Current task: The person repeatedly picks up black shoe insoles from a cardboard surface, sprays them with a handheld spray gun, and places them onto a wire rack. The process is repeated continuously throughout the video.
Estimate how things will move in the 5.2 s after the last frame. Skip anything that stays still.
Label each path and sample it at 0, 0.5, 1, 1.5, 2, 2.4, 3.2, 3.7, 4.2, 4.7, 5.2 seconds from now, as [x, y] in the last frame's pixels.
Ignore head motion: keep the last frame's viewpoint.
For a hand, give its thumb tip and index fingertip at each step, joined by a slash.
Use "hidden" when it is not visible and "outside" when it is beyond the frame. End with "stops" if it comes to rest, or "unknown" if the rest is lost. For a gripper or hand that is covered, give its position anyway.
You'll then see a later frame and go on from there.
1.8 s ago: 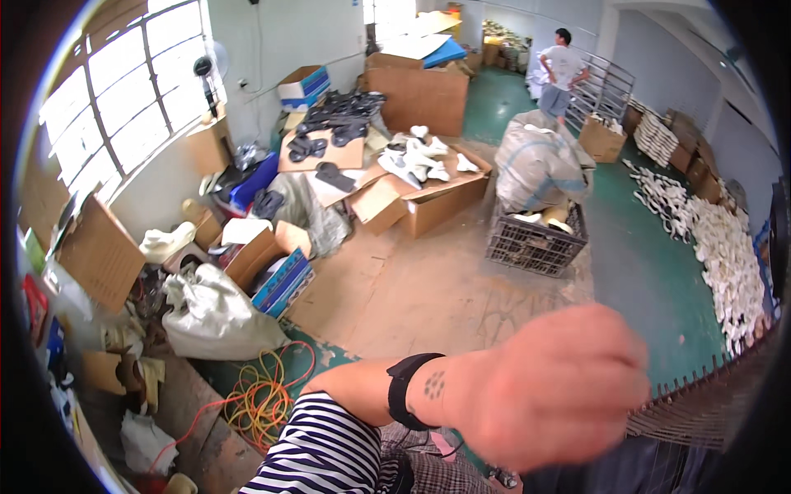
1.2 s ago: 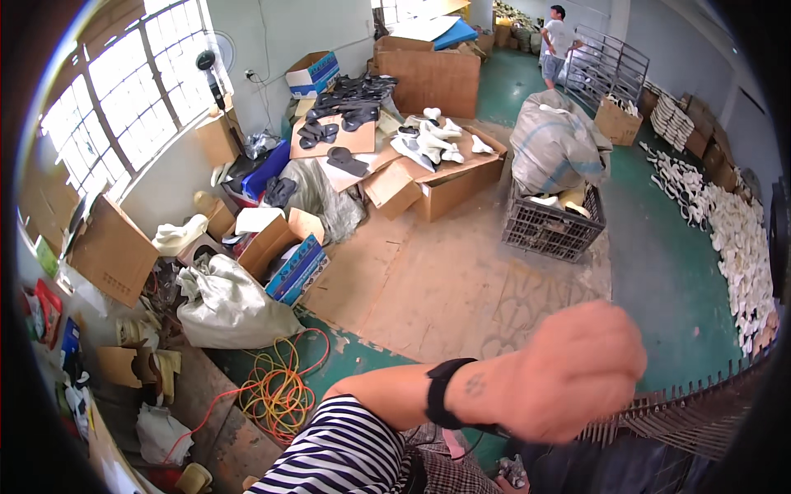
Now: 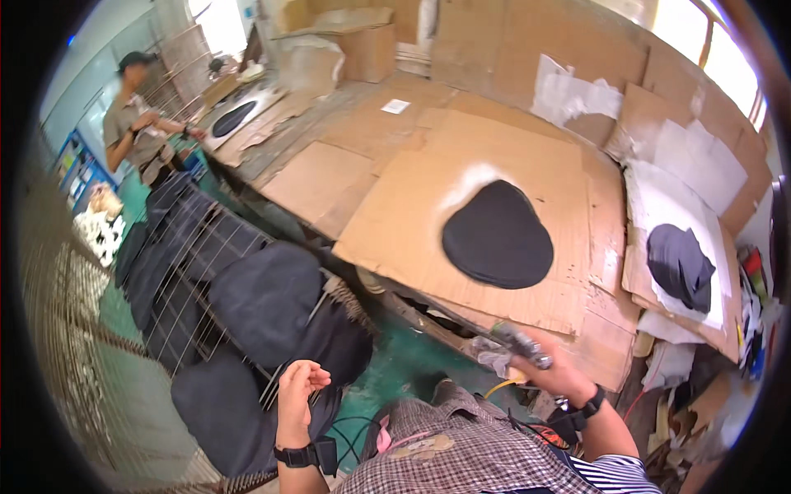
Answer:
metal spray gun: [524, 346] [622, 345] [602, 340] [574, 349] [624, 324] [622, 331] [644, 320] [640, 336] [634, 322] [579, 308] [551, 280]
black pear-shaped sheet: [497, 237] [497, 237] [497, 237] [497, 237] [497, 237] [497, 237] [499, 237] [498, 237] [512, 220] [458, 167] [316, 179]
left hand: [303, 364]/[317, 368] [414, 266]/[418, 271] [410, 257]/[411, 262] [408, 260]/[409, 265] [408, 269]/[410, 272] [433, 262]/[432, 260] [441, 256]/[441, 255] [451, 255]/[442, 248] [488, 223]/[481, 204] [449, 160]/[441, 135] [303, 209]/[299, 156]
right hand: [514, 364]/[516, 338] [604, 350]/[614, 331] [583, 338]/[603, 318] [552, 354]/[568, 328] [612, 324]/[619, 308] [612, 337]/[615, 315] [633, 323]/[639, 308] [633, 340]/[635, 321] [623, 328]/[628, 312] [574, 322]/[572, 294] [543, 291]/[549, 269]

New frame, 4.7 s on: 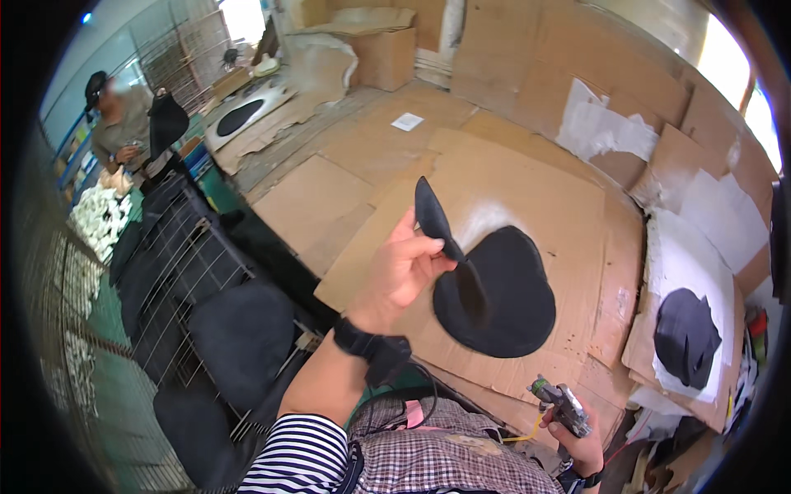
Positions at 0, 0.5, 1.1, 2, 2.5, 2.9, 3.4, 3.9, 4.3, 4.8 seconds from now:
metal spray gun: [562, 406] [545, 355] [543, 344] [543, 344] [543, 344] [545, 339] [543, 341] [591, 385] [595, 451] [596, 476]
black pear-shaped sheet: [450, 247] [252, 289] [298, 323] [126, 313] [156, 343] [156, 343] hidden hidden hidden hidden
left hand: [438, 242]/[436, 200] [240, 322]/[244, 240] [274, 338]/[265, 271] [104, 337]/[90, 326] [179, 368]/[179, 365] [191, 350]/[187, 339] [408, 308]/[412, 304] [384, 319]/[388, 319] [394, 325]/[396, 326] [385, 328]/[388, 327]
right hand: [551, 427]/[558, 395] [532, 371]/[545, 346] [359, 378]/[347, 358] [379, 358]/[375, 347] [403, 364]/[400, 350] [519, 373]/[528, 359] [517, 364]/[541, 343] [576, 400]/[587, 376] [571, 466]/[591, 438] [573, 486]/[599, 460]

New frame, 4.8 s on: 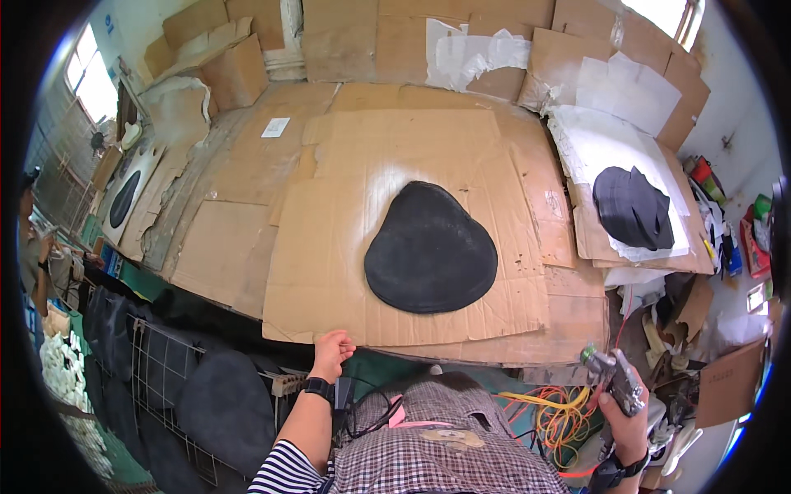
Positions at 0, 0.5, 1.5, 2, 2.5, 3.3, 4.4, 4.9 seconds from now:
metal spray gun: [617, 378] [593, 361] [614, 360] [616, 350] [610, 363] [624, 367] [564, 337] [496, 341]
black pear-shaped sheet: [430, 251] [430, 251] [430, 251] [430, 251] [432, 250] [432, 250] [414, 191] [148, 318]
left hand: [343, 335]/[345, 331] [340, 337]/[342, 332] [352, 322]/[354, 320] [370, 298]/[368, 291] [374, 292]/[369, 285] [386, 287]/[372, 281] [386, 150]/[375, 132] [131, 288]/[122, 292]
right hand: [600, 396]/[611, 361] [578, 383]/[584, 352] [605, 380]/[606, 348] [605, 373]/[605, 341] [601, 390]/[598, 359] [617, 387]/[616, 356] [562, 358]/[556, 333] [497, 363]/[483, 340]

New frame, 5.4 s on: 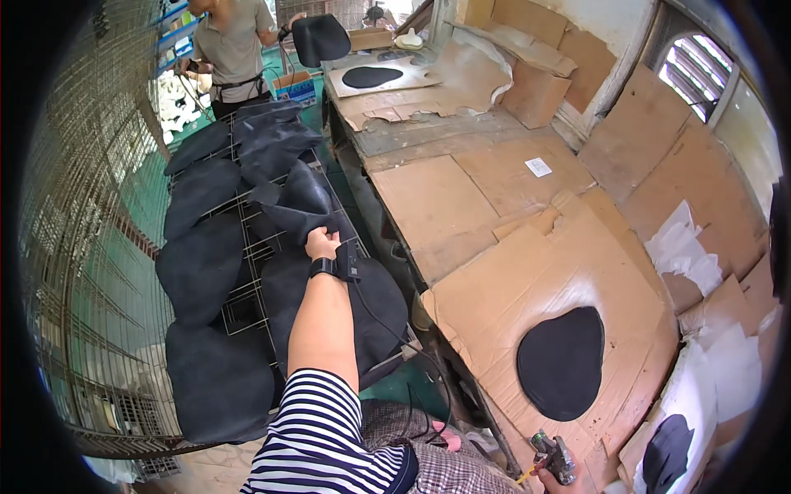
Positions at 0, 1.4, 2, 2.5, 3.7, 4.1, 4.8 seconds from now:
metal spray gun: [554, 456] [542, 448] [543, 444] [518, 433] [497, 429] [504, 434] outside
black pear-shaped sheet: [300, 204] [304, 156] [300, 210] [326, 206] [314, 208] stops
left hand: [344, 228]/[345, 230] [338, 162]/[339, 178] [330, 235]/[331, 235] [281, 205]/[282, 209] [236, 214]/[235, 216] [233, 206]/[232, 206] [500, 344]/[500, 327]
right hand: [540, 471]/[548, 455] [528, 467]/[536, 446] [530, 461]/[541, 434] [508, 448]/[515, 422] [486, 442]/[494, 418] [493, 448]/[504, 424] outside/[596, 488]

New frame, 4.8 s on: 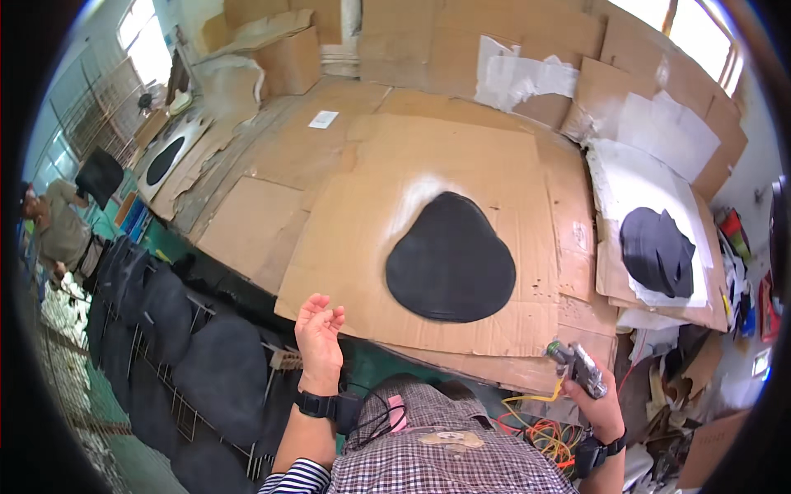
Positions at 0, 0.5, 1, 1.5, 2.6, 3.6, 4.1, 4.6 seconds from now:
metal spray gun: [580, 367] [583, 403] [591, 408] [607, 384] [592, 404] [597, 376] [526, 348] [423, 351]
black pear-shaped sheet: [450, 261] [450, 261] [450, 261] [450, 261] [452, 263] [457, 250] [319, 254] [189, 456]
left hand: [326, 311]/[319, 297] [351, 315]/[344, 303] [352, 320]/[348, 310] [357, 321]/[355, 314] [390, 286]/[388, 279] [439, 239]/[438, 220] [273, 259]/[260, 222] outside
right hand: [563, 388]/[570, 357] [574, 422]/[577, 389] [580, 424]/[586, 394] [590, 398]/[599, 372] [581, 423]/[588, 392] [582, 394]/[593, 364] [525, 375]/[518, 357] [432, 372]/[411, 349]

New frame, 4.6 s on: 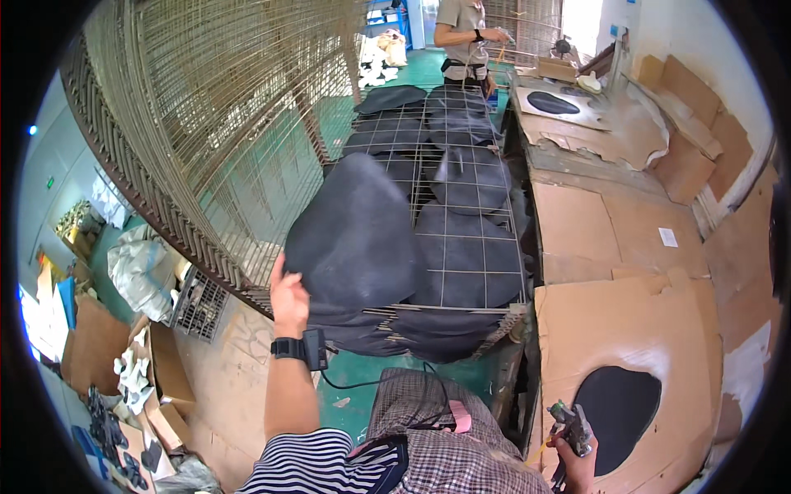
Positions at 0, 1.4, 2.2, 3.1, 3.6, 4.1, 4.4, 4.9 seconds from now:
metal spray gun: [572, 427] [553, 419] [541, 411] [548, 406] outside outside outside outside
black pear-shaped sheet: [355, 237] [320, 264] [320, 264] [320, 264] [320, 264] [320, 264] [320, 264] hidden
left hand: [297, 281]/[284, 256] [422, 180]/[421, 179] [421, 176]/[422, 171] [454, 178]/[451, 170] [529, 355]/[536, 341] [554, 404]/[564, 394] [549, 399]/[557, 391] [539, 389]/[546, 383]
right hand: [556, 442]/[568, 418] [535, 425]/[553, 408] [523, 419]/[542, 404] [532, 416]/[548, 399] outside outside outside outside

